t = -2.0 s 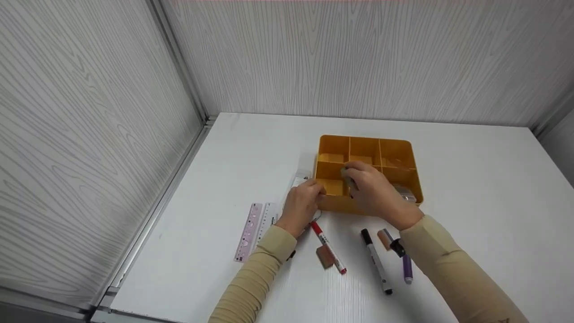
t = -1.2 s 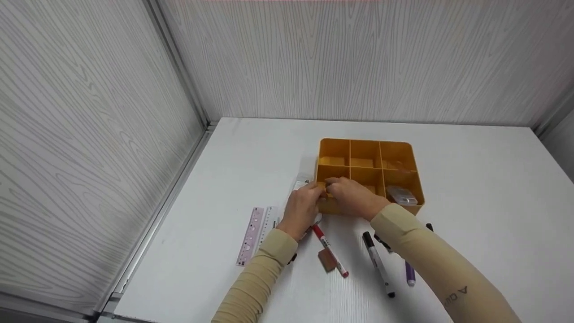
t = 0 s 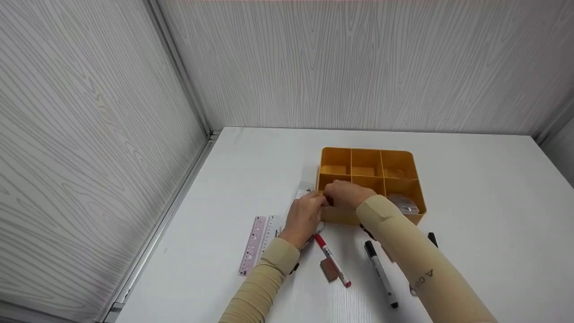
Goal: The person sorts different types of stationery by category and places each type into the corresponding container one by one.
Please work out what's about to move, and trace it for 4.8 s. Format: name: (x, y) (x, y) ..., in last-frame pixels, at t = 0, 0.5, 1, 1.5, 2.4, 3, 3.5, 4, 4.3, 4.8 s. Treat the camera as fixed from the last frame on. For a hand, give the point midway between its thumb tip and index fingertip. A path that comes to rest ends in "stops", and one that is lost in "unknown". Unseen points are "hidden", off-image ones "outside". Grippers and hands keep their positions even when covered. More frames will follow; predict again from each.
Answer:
slim black-capped marker: (434, 241) (434, 241) (434, 241) (434, 241) (434, 241) (437, 262) (446, 255) (444, 226) (430, 218) (392, 211)
right hand: (324, 203) (324, 195) (346, 181) (392, 187) (428, 257) (429, 263) (440, 257) (442, 231) (429, 222) (393, 215)

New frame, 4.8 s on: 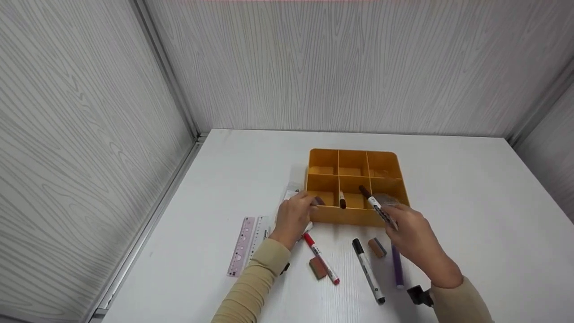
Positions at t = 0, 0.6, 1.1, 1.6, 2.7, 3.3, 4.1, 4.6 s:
slim black-capped marker: (378, 208) (361, 208) (354, 202) (347, 198) stops
right hand: (379, 213) (360, 211) (349, 204) (344, 205) (351, 198) (379, 206) (389, 255) (391, 265)

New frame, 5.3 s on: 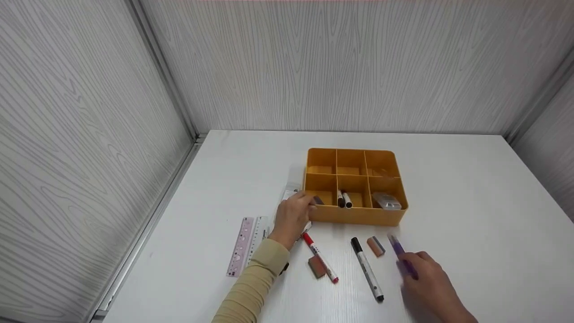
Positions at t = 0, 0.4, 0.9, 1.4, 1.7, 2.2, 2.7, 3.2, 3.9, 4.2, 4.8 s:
purple pen: (402, 255) (408, 254) (398, 237) (380, 215) (372, 207) (367, 205) (358, 201) (355, 202) stops
right hand: (399, 263) (404, 263) (399, 247) (384, 225) (375, 217) (368, 209) (354, 205) (350, 201) (347, 200) (351, 198) (364, 210)

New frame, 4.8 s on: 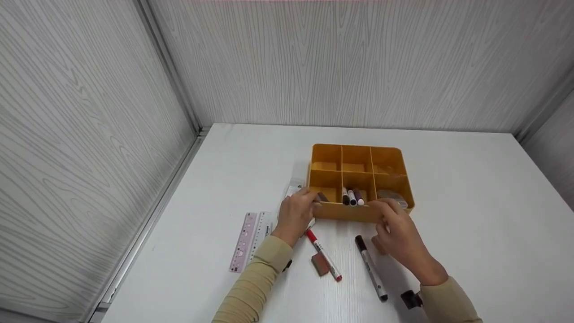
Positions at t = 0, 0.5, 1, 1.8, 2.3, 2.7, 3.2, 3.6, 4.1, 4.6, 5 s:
orange and grey eraser: (378, 246) hidden hidden (354, 230) (338, 202) hidden hidden hidden hidden hidden hidden
right hand: (369, 208) (370, 237) (368, 237) (346, 228) (328, 203) (320, 189) (314, 200) (318, 200) (324, 197) stops

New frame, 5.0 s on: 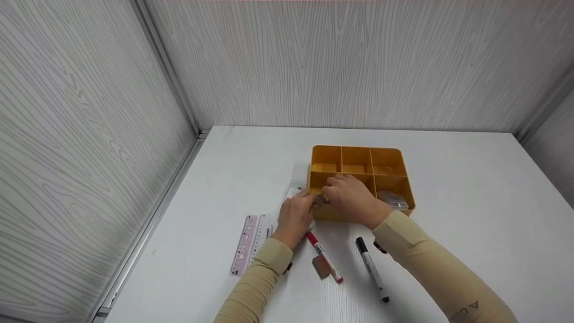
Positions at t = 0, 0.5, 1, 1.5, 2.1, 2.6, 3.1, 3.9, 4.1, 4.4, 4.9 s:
thick black-capped marker: (372, 269) (372, 269) (372, 269) (373, 269) (371, 265) (379, 258) (385, 258) (388, 226) (384, 220) (376, 213) (368, 204)
right hand: (320, 198) (329, 207) (353, 245) (364, 273) (366, 278) (373, 268) (375, 266) (386, 237) (380, 227) (371, 218) (361, 208)

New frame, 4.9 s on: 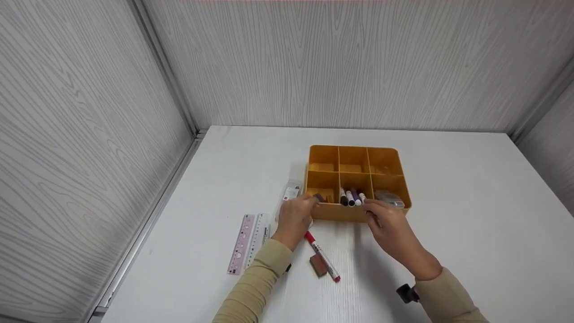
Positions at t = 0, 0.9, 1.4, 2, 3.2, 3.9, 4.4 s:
red-capped marker: (322, 257) (322, 257) (322, 257) (322, 257) (321, 254) (327, 252) (335, 251)
right hand: (358, 207) (357, 200) (357, 197) (363, 198) (322, 263) (331, 257) (343, 255)

